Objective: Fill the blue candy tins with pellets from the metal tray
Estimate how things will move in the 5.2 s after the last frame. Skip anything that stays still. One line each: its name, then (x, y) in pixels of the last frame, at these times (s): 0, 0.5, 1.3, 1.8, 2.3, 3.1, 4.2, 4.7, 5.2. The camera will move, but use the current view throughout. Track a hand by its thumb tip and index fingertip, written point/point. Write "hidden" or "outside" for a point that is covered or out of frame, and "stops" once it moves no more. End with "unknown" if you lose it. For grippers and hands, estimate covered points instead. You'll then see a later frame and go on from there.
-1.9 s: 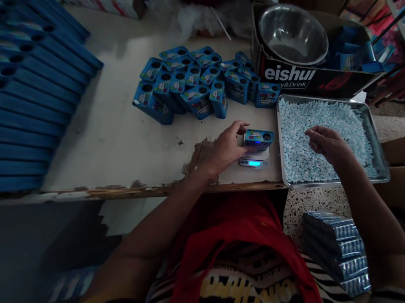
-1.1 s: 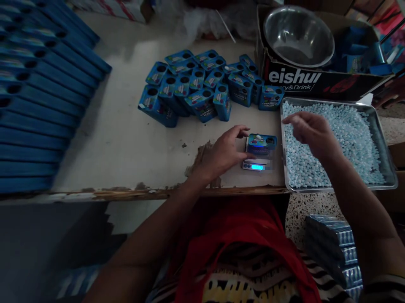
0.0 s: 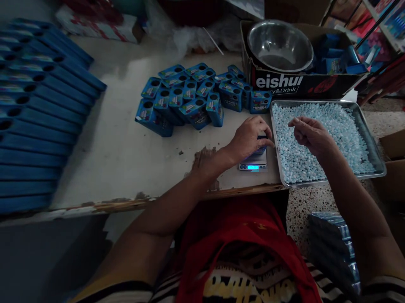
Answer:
blue candy tin: (260, 141) (259, 143) (266, 145) (200, 137) (168, 133) hidden (85, 68) stops
blue candy tin: (215, 109) (215, 109) (215, 109) (215, 109) (215, 109) (255, 140) (253, 145) stops
left hand: (273, 140)/(268, 139) (267, 155)/(263, 133) (259, 153)/(266, 143) (209, 144)/(205, 128) (177, 136)/(173, 116) unknown
right hand: (290, 117)/(290, 127) (255, 109)/(264, 111) (241, 107)/(243, 102) (173, 122)/(202, 122) (226, 105)/(220, 99) (266, 142)/(265, 143) (298, 157)/(296, 155) (300, 147)/(303, 148) (286, 143)/(289, 145)

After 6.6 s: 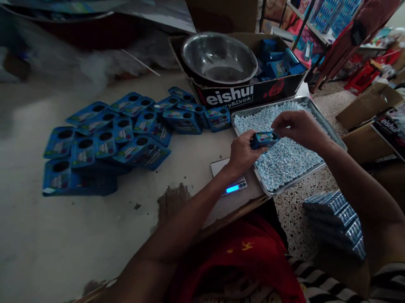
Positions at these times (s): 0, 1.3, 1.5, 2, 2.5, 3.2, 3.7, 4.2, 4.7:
blue candy tin: (265, 139) (222, 168) (222, 168) (222, 168) (222, 168) (222, 168) (225, 169) (224, 167) (220, 169)
left hand: (267, 148)/(262, 137) (194, 178)/(175, 162) (204, 174)/(187, 158) (207, 179)/(192, 158) (204, 182)/(191, 163) (194, 183)/(187, 168) (214, 162)/(212, 161) (220, 160)/(221, 160) (190, 164)/(188, 160)
right hand: (274, 132)/(272, 130) (276, 142)/(279, 143) (273, 152)/(278, 148) (257, 151)/(261, 149) (235, 158)/(228, 162) (269, 139)/(272, 134) (266, 149)/(271, 149) (268, 158)/(268, 153) (231, 163)/(230, 162)

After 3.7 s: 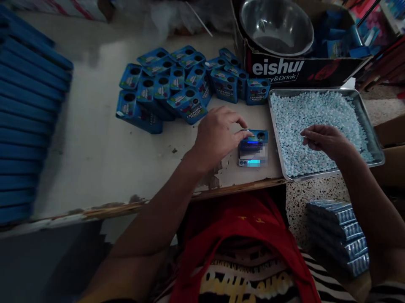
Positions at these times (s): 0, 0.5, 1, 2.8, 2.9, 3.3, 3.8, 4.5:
blue candy tin: (255, 140) (255, 138) (251, 138) hidden hidden (47, 41) stops
blue candy tin: (188, 105) (188, 105) (188, 105) (201, 109) (220, 113) (258, 142) stops
left hand: (246, 131)/(245, 129) (252, 131)/(253, 132) (227, 125)/(226, 121) unknown
right hand: (300, 132)/(302, 136) (299, 142)/(299, 139) (264, 135)/(262, 135) (212, 109)/(215, 112) (228, 115)/(231, 117) (265, 142)/(267, 140) (300, 157)/(292, 144) (301, 140)/(304, 140)

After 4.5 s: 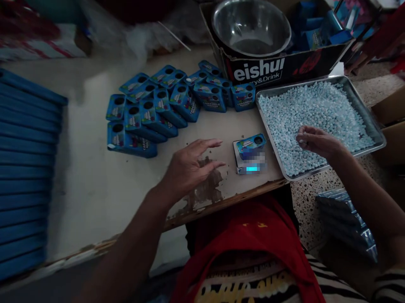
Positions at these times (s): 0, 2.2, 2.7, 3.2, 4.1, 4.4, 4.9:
blue candy tin: (251, 146) outside outside outside hidden hidden hidden
blue candy tin: (130, 141) (130, 141) (131, 141) (181, 157) (246, 145) stops
left hand: (224, 160)/(222, 142) (5, 46)/(6, 51) (34, 72)/outside (19, 178)/(32, 157) (187, 165)/(190, 152) (199, 164)/(203, 152) (189, 172)/(198, 159)

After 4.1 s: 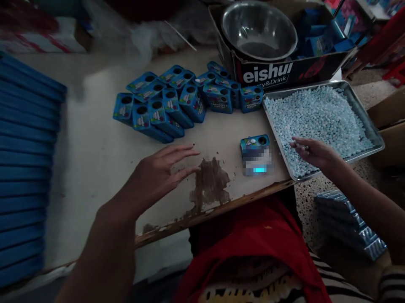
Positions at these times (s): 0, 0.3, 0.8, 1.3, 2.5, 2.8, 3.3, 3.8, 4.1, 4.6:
left hand: (200, 166)/(199, 153) (211, 165)/(212, 153) (201, 173)/(206, 160) (194, 172)/(201, 159) (207, 179)/(211, 163) (210, 171)/(215, 157) (210, 170)/(214, 158) (211, 170)/(217, 160) (214, 170)/(218, 160) (217, 169)/(219, 158)

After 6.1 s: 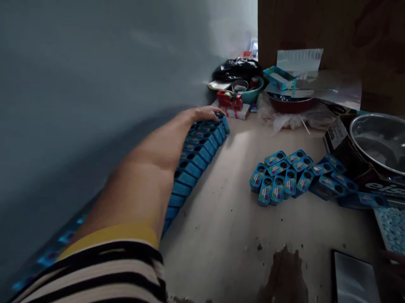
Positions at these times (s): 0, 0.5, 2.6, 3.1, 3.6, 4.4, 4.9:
blue candy tin: (221, 123) (224, 133) hidden hidden hidden hidden hidden
blue candy tin: (304, 183) (303, 182) (384, 302) stops

